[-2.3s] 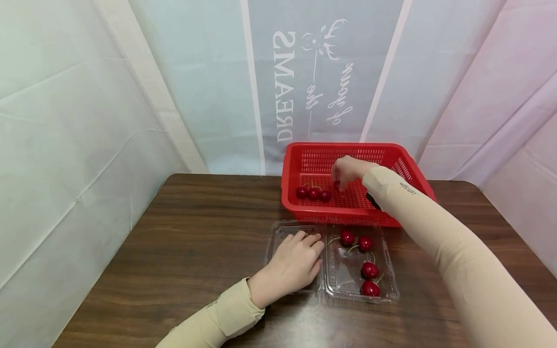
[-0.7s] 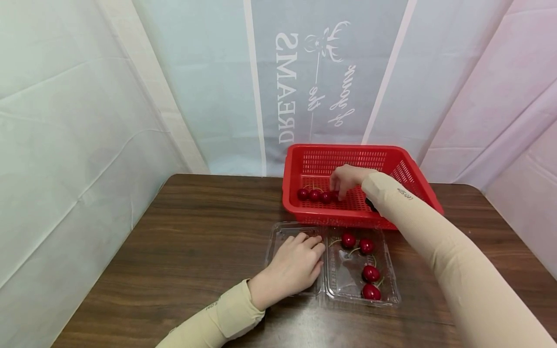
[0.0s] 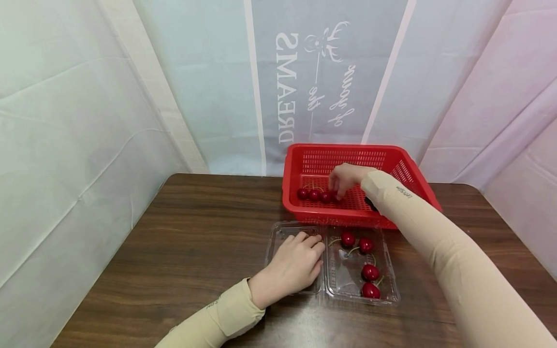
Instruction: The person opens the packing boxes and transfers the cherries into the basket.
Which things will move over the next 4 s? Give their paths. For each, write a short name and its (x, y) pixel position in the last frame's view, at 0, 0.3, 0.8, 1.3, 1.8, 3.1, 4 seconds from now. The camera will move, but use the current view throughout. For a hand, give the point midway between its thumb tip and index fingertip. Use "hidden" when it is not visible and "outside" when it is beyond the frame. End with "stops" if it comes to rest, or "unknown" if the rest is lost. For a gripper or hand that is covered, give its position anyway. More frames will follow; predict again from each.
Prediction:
right hand: (338, 195) (337, 191) (341, 181) (343, 178) (344, 183) (360, 208) (371, 237)

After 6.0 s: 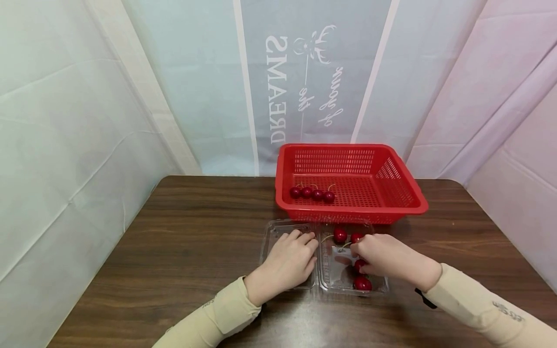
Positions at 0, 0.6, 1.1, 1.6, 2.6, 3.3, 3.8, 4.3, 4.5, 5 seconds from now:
dark red cherry: (359, 266) (356, 262) (353, 261) (350, 261) (353, 248) (354, 233) (355, 228) (355, 216) (357, 210) (356, 199)
right hand: (366, 269) (359, 268) (355, 269) (352, 268) (355, 255) (357, 238) (357, 232) (357, 221) (359, 216) (360, 205)

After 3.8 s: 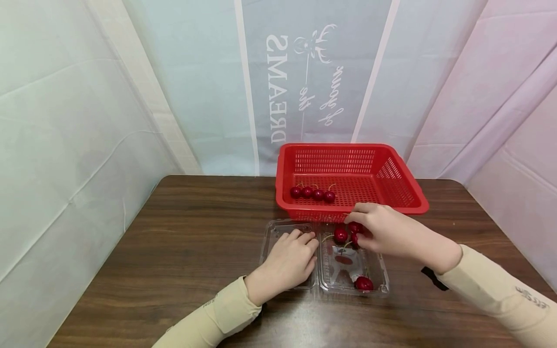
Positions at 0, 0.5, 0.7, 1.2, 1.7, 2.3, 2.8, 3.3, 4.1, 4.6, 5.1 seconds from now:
dark red cherry: (356, 227) (356, 215) (358, 209) (357, 198) (355, 191) (353, 184) (351, 180) (347, 178) (342, 178) (340, 178) (340, 184)
right hand: (358, 232) (358, 221) (359, 215) (360, 205) (358, 196) (355, 191) (353, 187) (350, 183) (344, 184) stops

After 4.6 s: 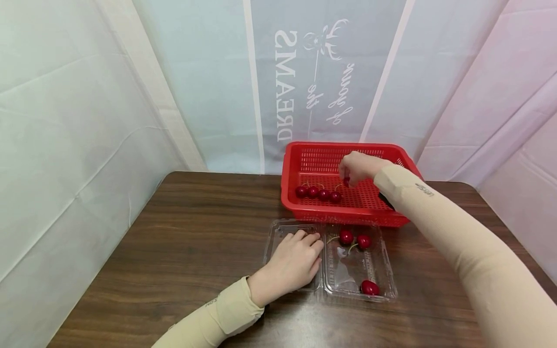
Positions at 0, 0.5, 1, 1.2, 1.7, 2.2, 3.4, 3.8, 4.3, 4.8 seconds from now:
dark red cherry: (347, 179) (347, 185) (344, 194) (344, 195) stops
right hand: (350, 183) (351, 188) (350, 192) (349, 194) (350, 195) (348, 196) (348, 185) (349, 187) (354, 191) (358, 200)

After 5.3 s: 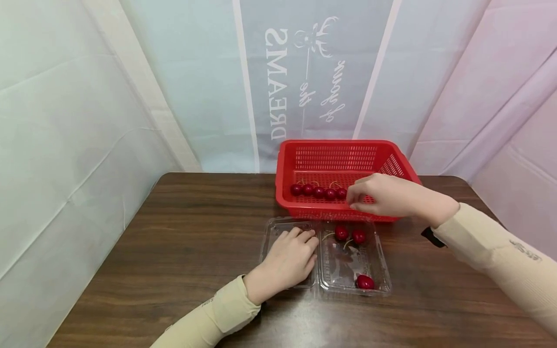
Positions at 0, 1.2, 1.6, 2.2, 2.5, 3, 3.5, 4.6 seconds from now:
right hand: (357, 210) (361, 257) (361, 269) (365, 283) (366, 285) (366, 283) (364, 280) (361, 282)

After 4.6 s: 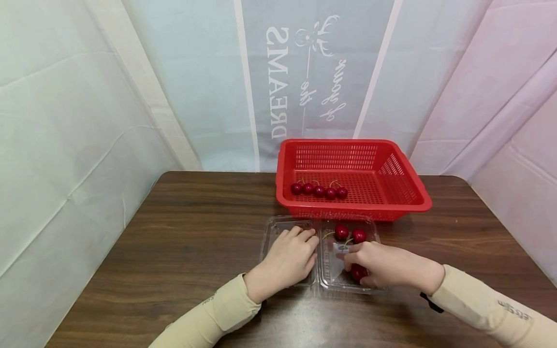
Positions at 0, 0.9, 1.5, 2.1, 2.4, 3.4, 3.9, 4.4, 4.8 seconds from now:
dark red cherry: (359, 273) (361, 258) (363, 245) (364, 236) (366, 231) (369, 210) (369, 195) (367, 187) (365, 182)
right hand: (361, 281) (363, 267) (365, 253) (366, 244) (368, 239) (370, 217) (371, 201) (368, 194) (367, 189)

